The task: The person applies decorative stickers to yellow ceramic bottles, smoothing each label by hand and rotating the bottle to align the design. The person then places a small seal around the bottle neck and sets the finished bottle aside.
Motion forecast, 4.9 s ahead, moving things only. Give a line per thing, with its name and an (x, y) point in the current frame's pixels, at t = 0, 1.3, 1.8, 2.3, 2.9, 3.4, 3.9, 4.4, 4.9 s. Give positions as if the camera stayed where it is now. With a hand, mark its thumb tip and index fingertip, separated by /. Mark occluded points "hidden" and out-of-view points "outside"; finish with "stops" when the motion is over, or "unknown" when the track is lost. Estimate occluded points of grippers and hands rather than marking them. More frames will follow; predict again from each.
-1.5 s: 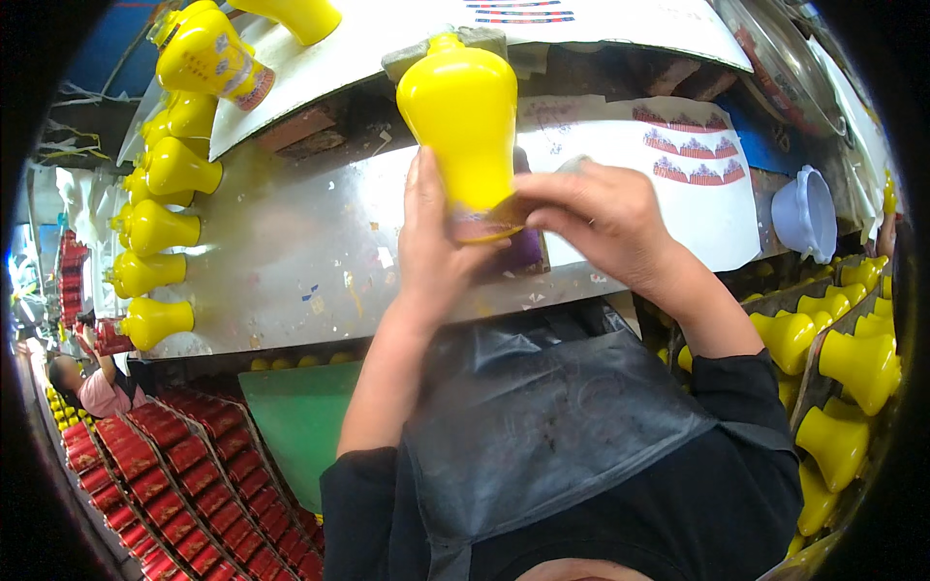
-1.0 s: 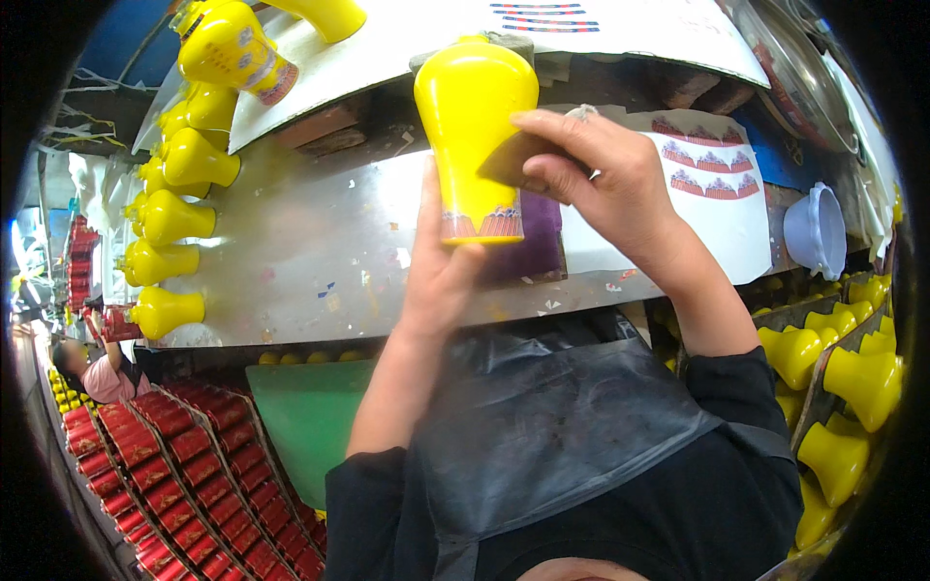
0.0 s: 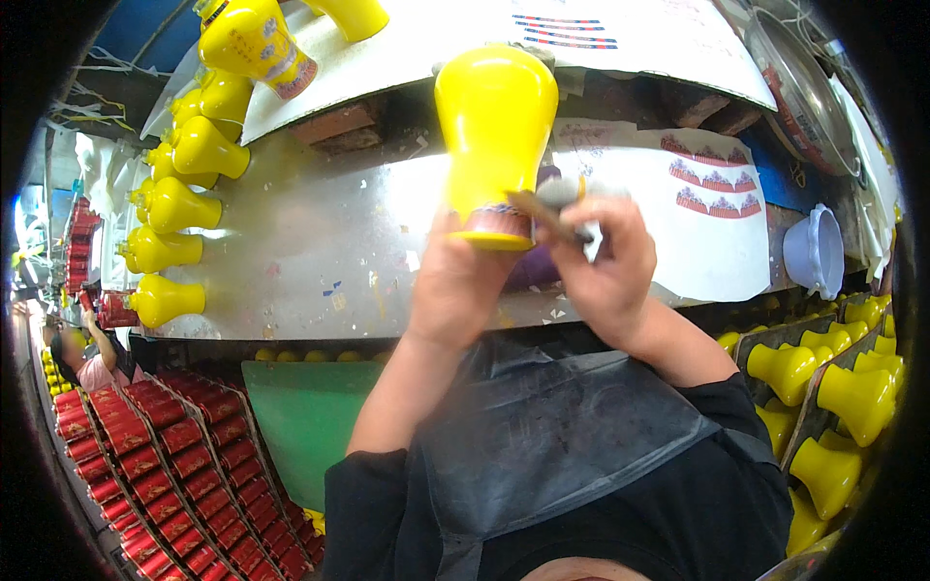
yellow ceramic bottle: (494, 142) (516, 153) (508, 153) (506, 150) (510, 149) (508, 153) (506, 154) (502, 149) (495, 156)
brown flat scraper: (543, 215) hidden (572, 224) (530, 263) (550, 217) (564, 182) (557, 181) (620, 151) (665, 132)
left hand: (456, 229)/(477, 160) (528, 237)/(504, 179) (531, 231)/(468, 161) (499, 225)/(464, 160) (458, 203)/(475, 163) (545, 251)/(469, 167) (519, 240)/(476, 171) (533, 245)/(463, 162) (487, 168)/(446, 126)
right hand: (542, 233)/(559, 216) (551, 285)/(538, 262) (575, 219)/(583, 194) (559, 267)/(557, 262) (506, 287)/(482, 271) (565, 184)/(568, 156) (553, 193)/(566, 156) (535, 219)/(512, 184) (668, 94)/(661, 101)

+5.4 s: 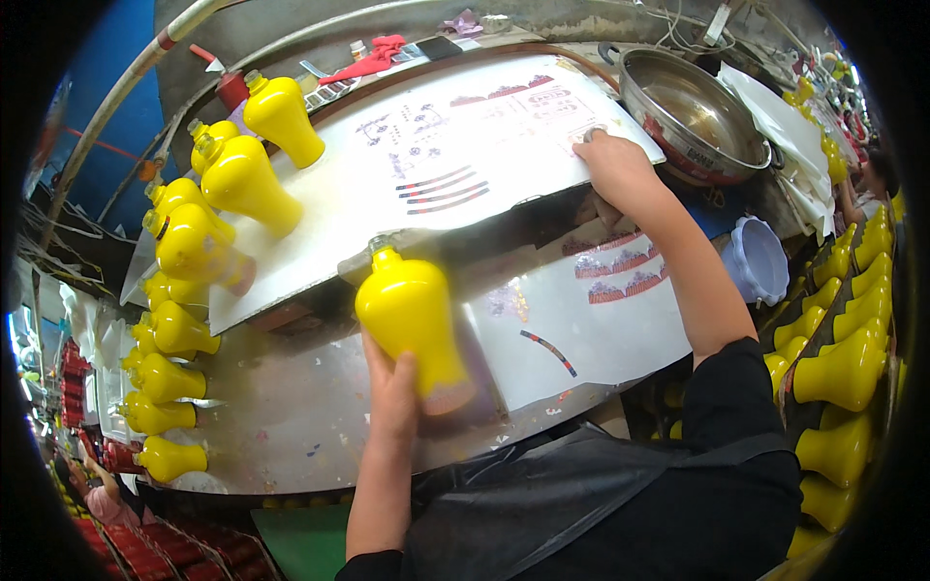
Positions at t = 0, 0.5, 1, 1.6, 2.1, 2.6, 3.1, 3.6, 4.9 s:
brown flat scraper: (604, 212) (615, 237) (624, 221) (628, 213) (494, 365) (483, 366) (474, 368) (477, 356) (493, 388)
calligraphy label decal: (584, 131) (590, 139) (585, 150) (580, 172) (325, 317) (387, 343) (366, 354) (370, 337) (387, 341)
left hand: (408, 349)/(380, 307) (405, 346)/(375, 309) (377, 330)/(375, 296) (429, 346)/(376, 295) (411, 337)/(349, 292) (413, 300)/(370, 265) (441, 348)/(362, 298) (435, 330)/(384, 273) (413, 341)/(375, 291)
right hand: (594, 159)/(588, 160) (603, 180)/(586, 166) (596, 179)/(589, 151) (589, 165)/(591, 165) (445, 325)/(421, 299) (471, 362)/(431, 357) (426, 325)/(388, 295) (429, 304)/(396, 269) (445, 339)/(460, 254)

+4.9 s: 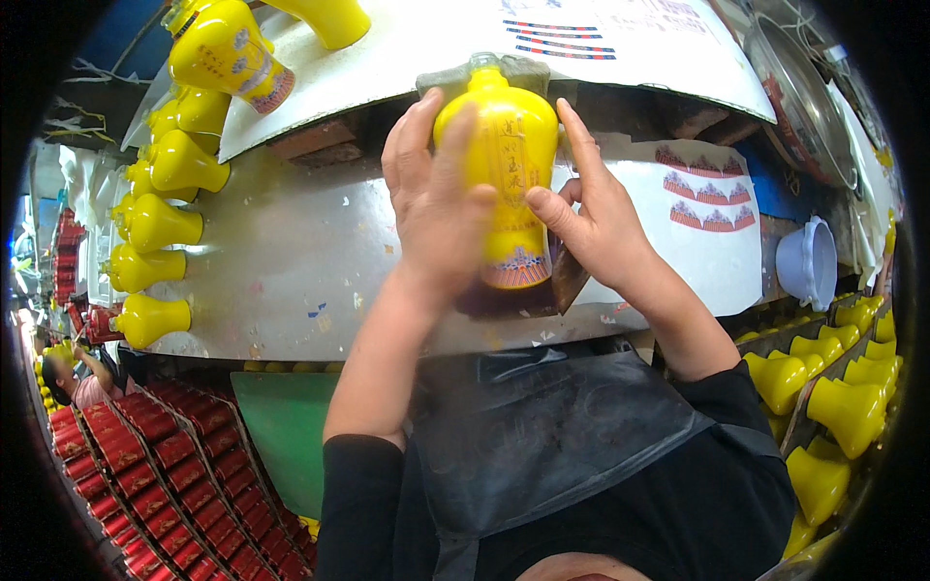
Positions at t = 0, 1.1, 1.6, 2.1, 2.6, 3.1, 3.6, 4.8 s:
brown flat scraper: (568, 273) (560, 240) (575, 276) (567, 279) (570, 285) stops
left hand: (496, 188)/(466, 113) (515, 175)/(471, 97) (489, 222)/(439, 156) (498, 203)/(427, 146) (487, 209)/(430, 149) (473, 210)/(429, 156) (485, 213)/(433, 153) (497, 219)/(427, 156)
right hand: (531, 198)/(566, 109) (515, 165)/(491, 106) (533, 201)/(555, 118) (524, 193)/(556, 119) (529, 204)/(552, 129) (536, 201)/(553, 130) (528, 204)/(555, 125) (535, 208)/(552, 127)

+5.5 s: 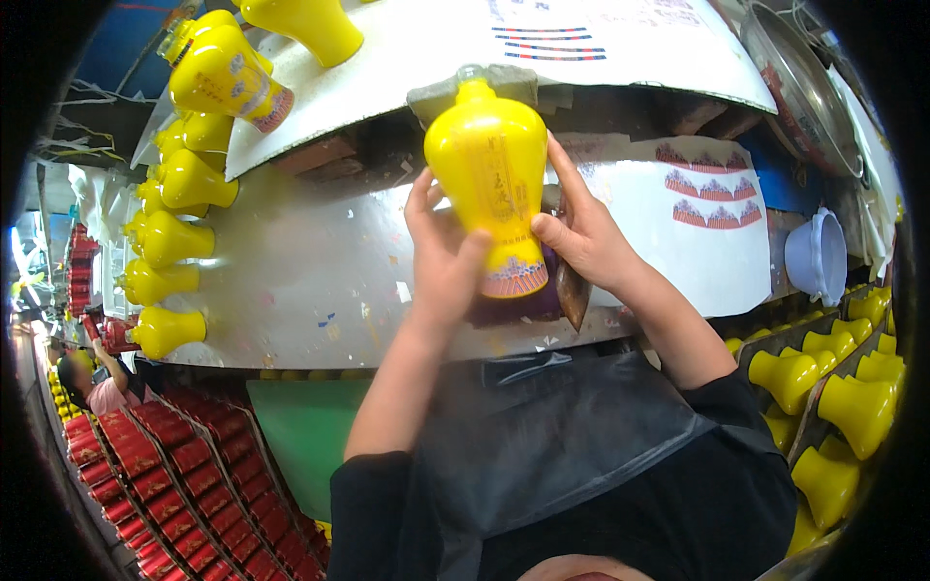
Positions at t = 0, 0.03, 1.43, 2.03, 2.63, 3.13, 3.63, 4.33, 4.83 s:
brown flat scraper: (573, 293) (573, 292) (606, 129) (497, 291) (528, 217) (457, 223) (555, 231) (558, 235) (559, 239)
left hand: (489, 229)/(425, 170) (490, 230)/(426, 170) (519, 209)/(451, 121) (463, 224)/(427, 173) (476, 234)/(430, 173) (434, 208)/(437, 170) (463, 123)/(448, 102) (460, 123)/(460, 108) (464, 123)/(457, 105)
right hand: (532, 216)/(546, 133) (532, 214)/(548, 131) (589, 52)/(556, 72) (532, 283)/(519, 267) (544, 204)/(552, 173) (504, 275)/(481, 263) (519, 180)/(505, 120) (514, 188)/(502, 120) (515, 187)/(505, 119)

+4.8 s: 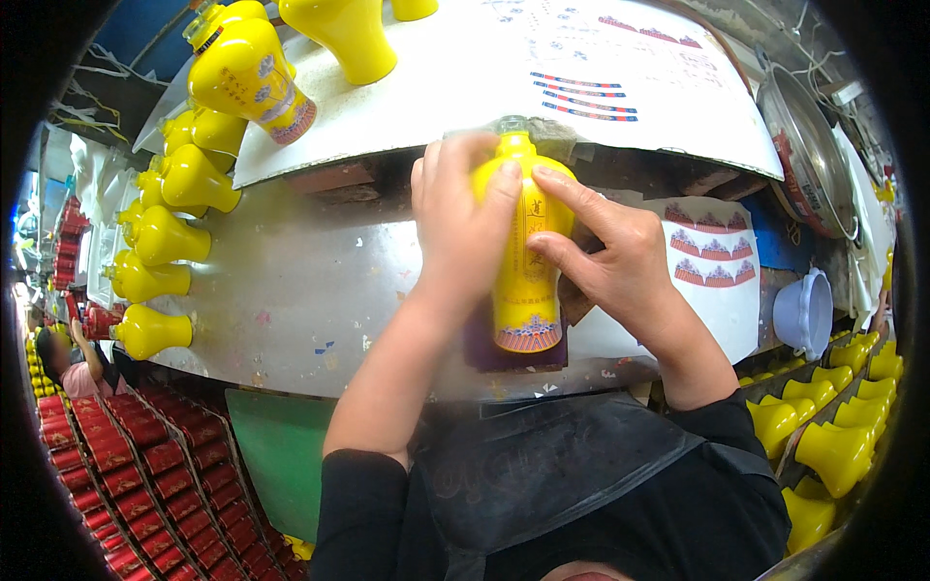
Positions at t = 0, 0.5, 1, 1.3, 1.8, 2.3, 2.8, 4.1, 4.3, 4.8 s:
brown flat scraper: (577, 298) (586, 297) (550, 133) (535, 144) (492, 310) (516, 327) (550, 316) (531, 156) (521, 141) (482, 262)
calligraphy label decal: (533, 232) (536, 233) (538, 232) (538, 232) (538, 228) (535, 232) (514, 239) (531, 238) (534, 238) (532, 212)
left hand: (498, 172)/(490, 150) (494, 178)/(492, 159) (483, 184)/(464, 145) (522, 182)/(476, 139) (476, 149)/(484, 135) (522, 184)/(510, 154) (476, 171)/(484, 146) (474, 149)/(487, 135) (481, 153)/(486, 136) (482, 150)/(475, 129)
right hand: (539, 242)/(540, 173) (555, 224)/(551, 166) (546, 143)/(538, 109) (538, 135)/(531, 109) (540, 315)/(512, 308) (547, 336)/(535, 329) (572, 322)/(573, 315) (533, 135)/(525, 118) (522, 126)/(520, 114) (532, 272)/(503, 265)

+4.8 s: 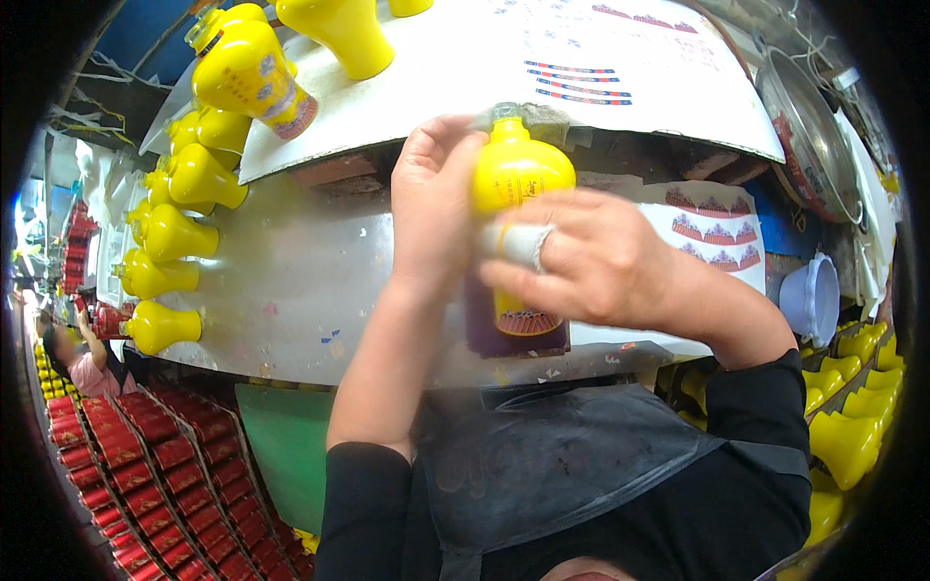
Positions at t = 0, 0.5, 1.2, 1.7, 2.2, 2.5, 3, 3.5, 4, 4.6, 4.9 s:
brown flat scraper: (478, 244) (576, 125) (518, 315) (540, 305) (536, 290) (508, 308) (552, 132) (545, 122) (544, 127) (562, 237) (559, 243)
calligraphy label decal: (529, 196) (527, 225) (506, 224) (505, 221) (550, 210) (549, 214) (526, 215) (530, 220) (524, 215) (517, 211) (541, 201)
left hand: (477, 137)/(470, 117) (519, 186)/(494, 138) (449, 193)/(450, 151) (443, 196)/(513, 177) (405, 217)/(452, 172) (462, 230)/(437, 173) (531, 241)/(447, 171) (539, 198)/(470, 125) (475, 140)/(489, 132) (520, 312)/(516, 259) (509, 305)/(491, 260)
right hand: (529, 253)/(499, 246) (574, 149)/(563, 112) (550, 320)/(544, 318) (568, 303)/(575, 296) (562, 307)/(559, 302) (542, 317)/(534, 305) (551, 126)/(539, 100) (541, 111)/(530, 90) (558, 128)/(557, 103) (563, 265)/(576, 254) (564, 280)/(571, 273)

